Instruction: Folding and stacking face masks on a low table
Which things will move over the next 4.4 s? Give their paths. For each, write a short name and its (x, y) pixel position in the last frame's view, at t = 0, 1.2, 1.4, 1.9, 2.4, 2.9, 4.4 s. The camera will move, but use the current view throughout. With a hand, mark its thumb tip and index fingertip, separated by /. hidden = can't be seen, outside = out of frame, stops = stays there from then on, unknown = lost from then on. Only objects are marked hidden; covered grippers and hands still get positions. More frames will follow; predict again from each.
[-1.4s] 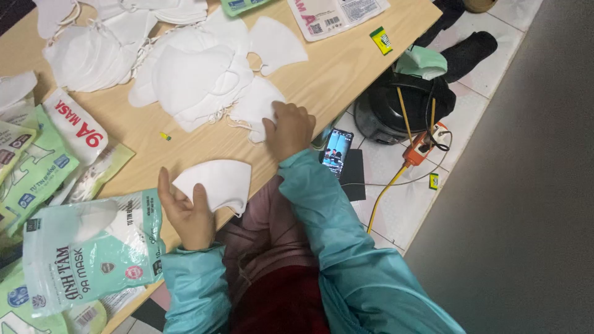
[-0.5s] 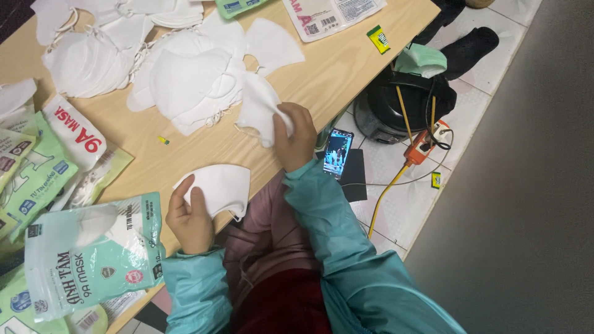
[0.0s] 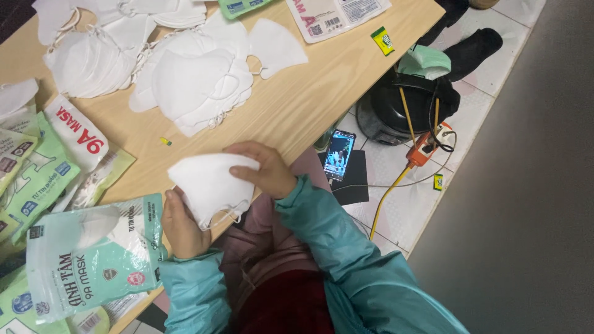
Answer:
stack of folded white masks: (215, 206) (189, 189) (222, 210) (217, 198) (225, 194) (227, 193) (218, 198)
white folded face mask: (277, 46) (277, 46) (277, 46) (277, 46) (274, 44) (275, 46) (212, 193)
left hand: (168, 190)/(184, 179) (186, 192)/(176, 182) (188, 191)/(181, 182) (193, 194)/(176, 184) (198, 188)/(196, 181) (198, 188)/(197, 180) (193, 190)/(190, 185)
right hand: (231, 170)/(229, 147) (248, 147)/(246, 143) (235, 159)/(232, 155) (228, 163)/(225, 158) (292, 76)/(299, 52) (300, 63)/(303, 63) (243, 195)/(247, 169)

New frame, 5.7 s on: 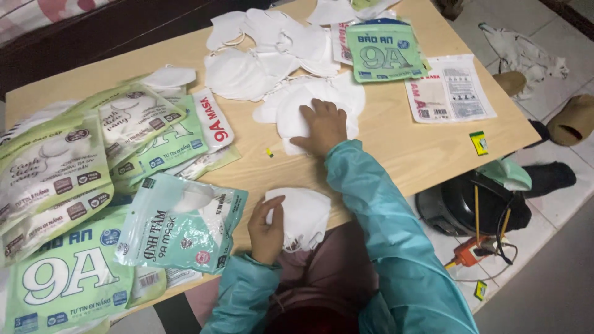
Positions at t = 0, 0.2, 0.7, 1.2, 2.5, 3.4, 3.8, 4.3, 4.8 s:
stack of folded white masks: (301, 216) (301, 217) (299, 218) (297, 220) (298, 218) (295, 220) (299, 218) (286, 210) (290, 204)
small bunch of white masks: (316, 50) (316, 50) (303, 45) (308, 45) (350, 146) (354, 128) stops
left hand: (279, 207)/(282, 197) (278, 206)/(284, 198) (277, 206)/(285, 202) (276, 208)/(282, 203) (278, 207)/(280, 199) (286, 211)/(247, 188) (285, 211)/(273, 193) (272, 209)/(276, 202) (275, 198)/(279, 193)
right hand: (291, 141)/(301, 108) (304, 104)/(309, 96) (302, 76)/(304, 53) (330, 56)/(318, 35) (370, 152)/(377, 143) (307, 201)/(313, 177) (314, 198)/(318, 181) (334, 109)/(322, 94) (323, 41)/(325, 34)

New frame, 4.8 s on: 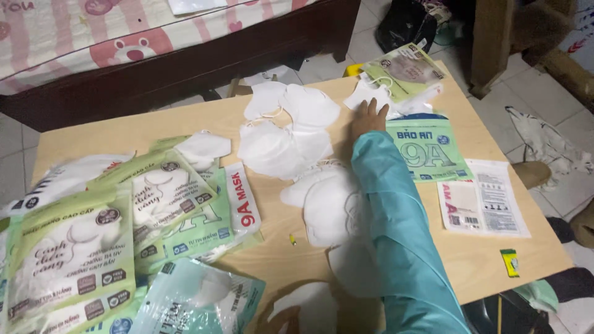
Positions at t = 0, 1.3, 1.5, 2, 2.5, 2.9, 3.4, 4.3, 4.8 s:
stack of folded white masks: (308, 308) (298, 331) (299, 330) (291, 333) outside (296, 330) (298, 329) outside outside
white folded face mask: (368, 96) (295, 330) hidden hidden hidden hidden hidden hidden hidden
thick bunch of white masks: (273, 150) (273, 150) (273, 150) (262, 142) (275, 134) (337, 133) (382, 152) (346, 213) (346, 213)
left hand: (293, 297)/(298, 295) (286, 314)/(291, 304) (285, 318)/(289, 314) (274, 326)/(265, 297) (277, 326)/(284, 303) (281, 318)/(283, 302) (284, 318)/(284, 299) (281, 329)/(288, 320) (282, 327)/(287, 321)
right hand: (358, 123)/(360, 114) (305, 298)/(293, 280) (295, 267)/(289, 250) (263, 160)/(247, 141) (276, 152)/(262, 126) (359, 145)/(358, 119) (408, 164)/(400, 138) (237, 178)/(230, 168) (219, 163)/(218, 154)

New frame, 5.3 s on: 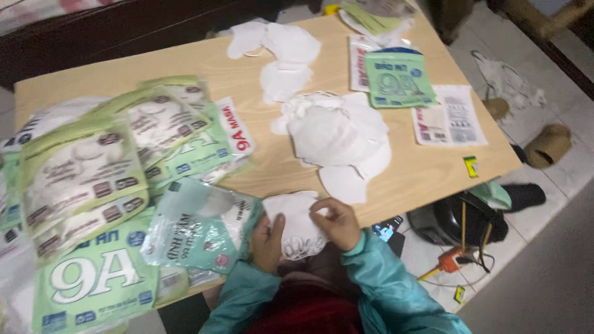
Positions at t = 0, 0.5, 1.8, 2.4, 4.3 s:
stack of folded white masks: (294, 225) (302, 223) (299, 227) (304, 230) (302, 234)
left hand: (283, 216)/(283, 208) (285, 217)/(268, 197) (282, 220)/(265, 204) (290, 223)/(289, 213) (273, 225)/(285, 209)
right hand: (311, 214)/(311, 208) (322, 145)/(313, 131) (341, 171)/(338, 166) (331, 140)/(329, 138) (314, 216)/(308, 203)

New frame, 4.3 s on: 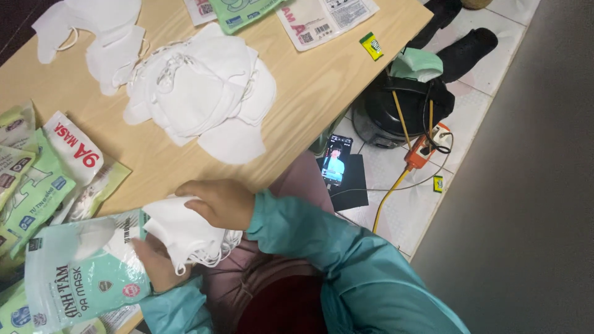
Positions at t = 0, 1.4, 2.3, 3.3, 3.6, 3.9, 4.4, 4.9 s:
stack of folded white masks: (190, 229) (178, 221) (180, 209) (179, 213) (183, 210) (183, 203) (186, 214) (194, 208)
left hand: (143, 238)/(164, 211) (138, 247)/(147, 228) (138, 239)/(167, 216) (204, 221)/(142, 197) (187, 214)/(167, 210) (176, 208)/(148, 209) (180, 216)/(144, 200) (161, 203)/(181, 199)
right hand: (188, 206)/(178, 194) (191, 239)/(179, 180) (188, 219)/(185, 171) (181, 219)/(184, 198) (188, 211)/(186, 185) (196, 211)/(197, 167) (198, 214)/(190, 193) (218, 184)/(205, 173)

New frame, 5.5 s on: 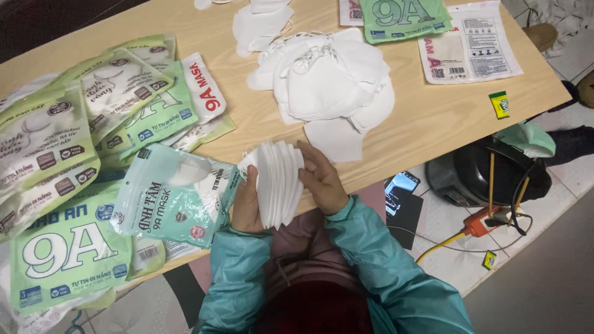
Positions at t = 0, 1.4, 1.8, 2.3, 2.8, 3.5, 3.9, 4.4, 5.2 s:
left hand: (253, 160)/(272, 160) (263, 164)/(278, 162) stops
right hand: (302, 168)/(300, 146) (299, 183)/(295, 164) (297, 180)/(294, 161) (300, 182)/(297, 162) (304, 175)/(298, 159) (300, 189)/(297, 162) (304, 176)/(303, 152) (299, 190)/(296, 162) (307, 177)/(299, 162)

